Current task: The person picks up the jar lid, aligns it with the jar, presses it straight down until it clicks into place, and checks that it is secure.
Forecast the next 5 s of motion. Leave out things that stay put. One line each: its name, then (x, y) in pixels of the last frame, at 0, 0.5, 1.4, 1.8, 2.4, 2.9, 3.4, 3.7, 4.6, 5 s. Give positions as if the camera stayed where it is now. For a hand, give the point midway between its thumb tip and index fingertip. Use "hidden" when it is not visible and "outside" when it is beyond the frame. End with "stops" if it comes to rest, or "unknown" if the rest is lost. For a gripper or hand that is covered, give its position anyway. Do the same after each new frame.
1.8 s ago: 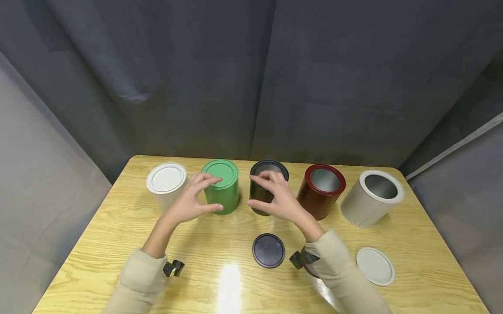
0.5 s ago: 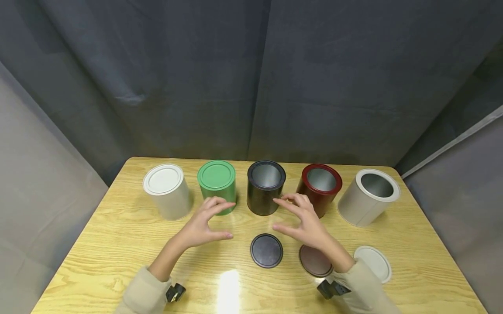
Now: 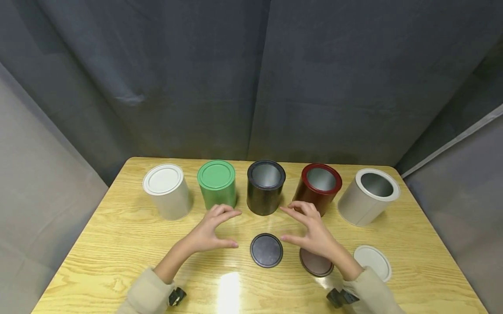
left hand: (248, 228) (253, 236) (260, 240) (262, 243) (264, 243) stops
right hand: (287, 221) (287, 236) (283, 244) stops

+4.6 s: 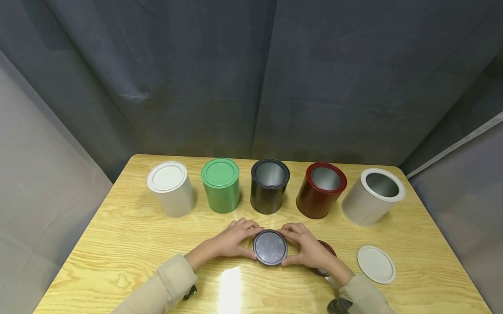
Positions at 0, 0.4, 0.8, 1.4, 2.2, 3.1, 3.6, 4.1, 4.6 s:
black round lid: (270, 247) (270, 245) (271, 243) (273, 240) (274, 236) (274, 229) (276, 219) (276, 213) (276, 200)
left hand: (269, 241) (268, 238) (269, 236) (270, 234) (270, 230) (269, 222) (268, 214) (270, 209) (272, 200)
right hand: (284, 245) (285, 244) (287, 241) (288, 239) (289, 235) (290, 229) (292, 220) (293, 214) (294, 203)

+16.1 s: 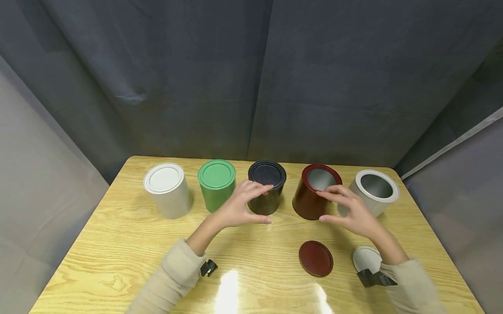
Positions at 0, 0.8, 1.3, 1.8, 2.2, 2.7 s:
left hand: (278, 203) (288, 218) (295, 226) (303, 235) (307, 241) (311, 243)
right hand: (324, 206) (337, 223) (338, 234) (336, 243) (333, 251) (332, 255)

